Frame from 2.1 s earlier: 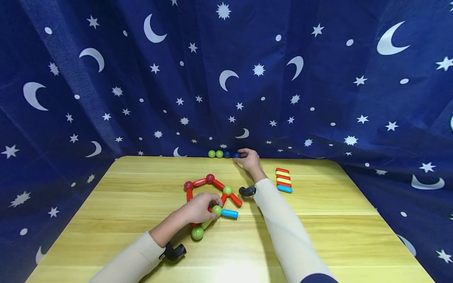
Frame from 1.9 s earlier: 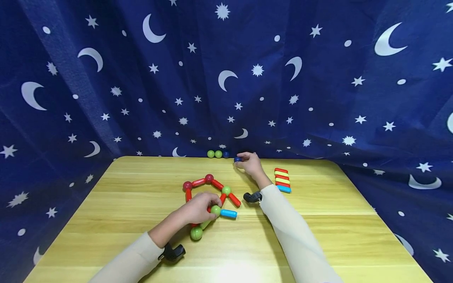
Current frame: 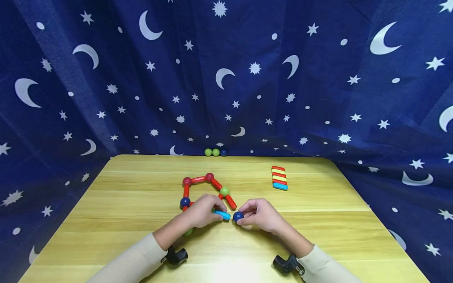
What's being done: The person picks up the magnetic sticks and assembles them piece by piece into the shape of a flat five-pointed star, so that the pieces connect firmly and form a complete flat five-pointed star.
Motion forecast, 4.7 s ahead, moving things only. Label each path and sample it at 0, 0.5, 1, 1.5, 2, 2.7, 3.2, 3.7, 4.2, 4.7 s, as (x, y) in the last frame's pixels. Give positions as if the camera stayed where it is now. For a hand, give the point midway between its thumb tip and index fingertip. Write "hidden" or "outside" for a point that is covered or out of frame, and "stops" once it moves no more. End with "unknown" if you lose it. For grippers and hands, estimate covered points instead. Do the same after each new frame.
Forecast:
dark blue magnetic ball: (238, 217) (235, 218) (235, 218) (236, 216) (233, 218) (214, 230) (196, 229) stops
light blue magnetic stick: (280, 186) (280, 186) (280, 186) (280, 186) (279, 187) (278, 187) (278, 189) (247, 205) (233, 211) (229, 211)
left hand: (230, 219) (229, 218) (228, 218) (229, 215) (222, 204) (229, 211) (223, 212) stops
right hand: (244, 221) (242, 211) (234, 205) (237, 208) (271, 187) (286, 191) (285, 193) (254, 209) (239, 215) (241, 210)

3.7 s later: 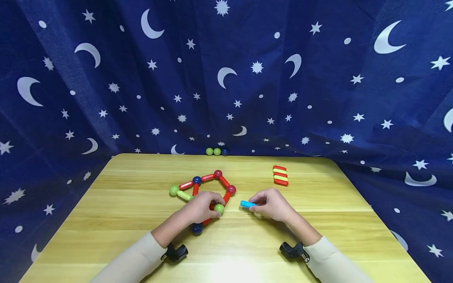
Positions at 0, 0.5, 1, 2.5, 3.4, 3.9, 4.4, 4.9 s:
magnetic stick-and-ball star assembly: (206, 197) (206, 198) (206, 197) (206, 197) (204, 198) (198, 198) stops
dark blue magnetic ball: (197, 229) (197, 229) (197, 229) (196, 229) (195, 230) (188, 229) stops
light blue magnetic stick: (248, 204) (234, 210) (231, 211) (232, 212) (231, 212) (223, 211) stops
red magnetic stick: (281, 182) (281, 182) (281, 182) (259, 192) (238, 200) (232, 200) stops
left hand: (227, 213) (227, 214) (227, 213) (227, 214) (225, 214) (218, 216) stops
right hand: (255, 209) (241, 214) (243, 210) (264, 195) (240, 191) (232, 167) (230, 152) (227, 152)

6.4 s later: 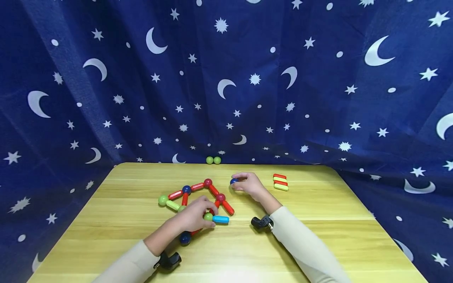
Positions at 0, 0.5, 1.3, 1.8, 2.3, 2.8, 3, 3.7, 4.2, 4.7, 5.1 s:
dark blue magnetic ball: (185, 238) (185, 238) (184, 238) (184, 237) (184, 238) (183, 237) (176, 234) (165, 220) (170, 202) stops
dark blue magnetic ball: (234, 182) (241, 201) (235, 219) (234, 224) (234, 224) (234, 226) (227, 230) (211, 240) (193, 241) stops
light blue magnetic stick: (221, 219) (221, 219) (220, 219) (220, 222) (221, 222) (221, 224) (214, 225) (205, 235) hidden hidden hidden
red magnetic stick: (228, 208) (228, 208) (228, 207) (230, 210) (230, 214) (229, 213) (225, 216) (215, 231) (202, 234) stops
pale yellow magnetic stick: (281, 187) (281, 187) (281, 187) (281, 187) (281, 187) (281, 187) (281, 187) (279, 186) (279, 187) (256, 202) (239, 217)
left hand: (220, 224) (223, 224) (222, 224) (222, 227) (224, 228) (223, 214) (218, 213) (228, 219) (222, 225) stops
right hand: (237, 183) (245, 203) (240, 223) (235, 209) (232, 213) (238, 217) (249, 206) (285, 187) (285, 189) (262, 205) (244, 221)

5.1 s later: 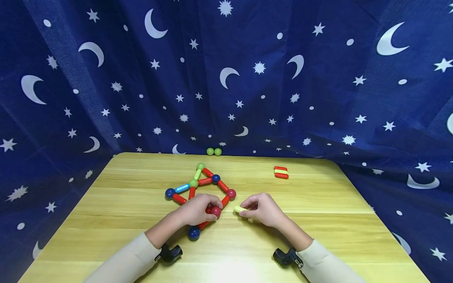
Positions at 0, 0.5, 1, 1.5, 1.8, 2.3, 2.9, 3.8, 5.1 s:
magnetic stick-and-ball star assembly: (201, 200) (201, 200) (201, 199) (201, 199) (201, 199) (201, 199) (201, 199) (200, 200) (187, 201)
dark blue magnetic ball: (170, 193) (170, 193) (170, 194) (170, 193) (170, 193) (170, 193) (170, 194) (168, 194) (154, 198)
dark blue magnetic ball: (194, 233) (194, 233) (194, 233) (194, 232) (193, 232) (193, 232) (194, 233) (192, 234) (177, 239)
red magnetic stick: (203, 225) (203, 225) (203, 225) (203, 225) (203, 225) (203, 225) (203, 225) (202, 226) (187, 230)
pale yellow magnetic stick: (241, 210) (227, 217) (228, 218) (228, 218) (227, 218) (228, 218) (228, 218) (226, 218) (213, 220)
red magnetic stick: (282, 176) (282, 176) (282, 176) (281, 176) (281, 175) (280, 177) (254, 193) (238, 203) (225, 203)
left hand: (224, 217) (224, 217) (223, 217) (223, 218) (223, 218) (223, 217) (223, 217) (222, 217) (207, 221)
right hand: (245, 214) (231, 222) (238, 210) (281, 177) (286, 177) (285, 179) (257, 197) (241, 197) (222, 152)

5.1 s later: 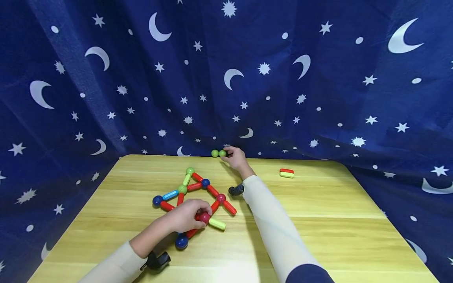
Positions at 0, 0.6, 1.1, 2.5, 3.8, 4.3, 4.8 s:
green magnetic ball: (222, 153) (223, 154) (225, 155) (243, 199) (232, 228) (233, 229) (233, 222)
left hand: (212, 225) (212, 225) (211, 225) (217, 227) (222, 222) stops
right hand: (226, 154) (226, 153) (228, 154) (246, 200) (238, 230) (239, 209) (234, 211)

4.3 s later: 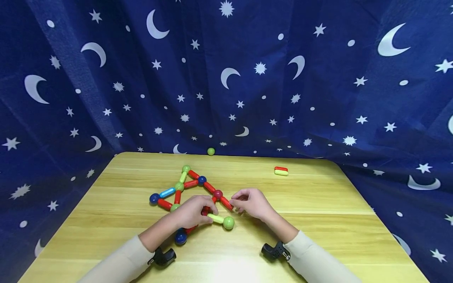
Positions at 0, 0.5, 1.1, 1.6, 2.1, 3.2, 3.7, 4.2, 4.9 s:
magnetic stick-and-ball star assembly: (191, 202) (192, 202) (193, 203) (193, 203) (193, 204) (197, 205) (199, 204) stops
dark blue magnetic ball: (154, 199) (155, 198) (156, 198) (156, 198) (162, 189) (186, 173) (188, 172) (189, 172) (192, 170)
dark blue magnetic ball: (180, 238) (181, 238) (180, 238) (180, 237) (169, 233) (160, 209) (162, 207) (162, 206) (164, 203)
red magnetic stick: (190, 230) (190, 230) (189, 230) (191, 228) (183, 227) (172, 213) (174, 211) (174, 210) (176, 207)
pale yellow magnetic stick: (216, 219) (217, 215) (217, 218) (216, 218) (208, 225) hidden hidden hidden hidden
red magnetic stick: (226, 203) (225, 204) (224, 205) (224, 207) (220, 216) (202, 236) stops
green magnetic ball: (229, 223) (229, 218) (230, 220) (230, 219) (221, 231) (192, 245) (191, 244) stops
pale yellow magnetic stick: (282, 172) (282, 172) (282, 172) (282, 172) hidden (279, 172) (279, 173) (279, 174) (258, 196)
left hand: (219, 222) (221, 220) (221, 217) (216, 208) (211, 215) (222, 225) stops
right hand: (234, 206) (229, 208) (230, 213) (243, 206) (278, 177) (287, 174) (287, 175) (286, 177) (264, 199)

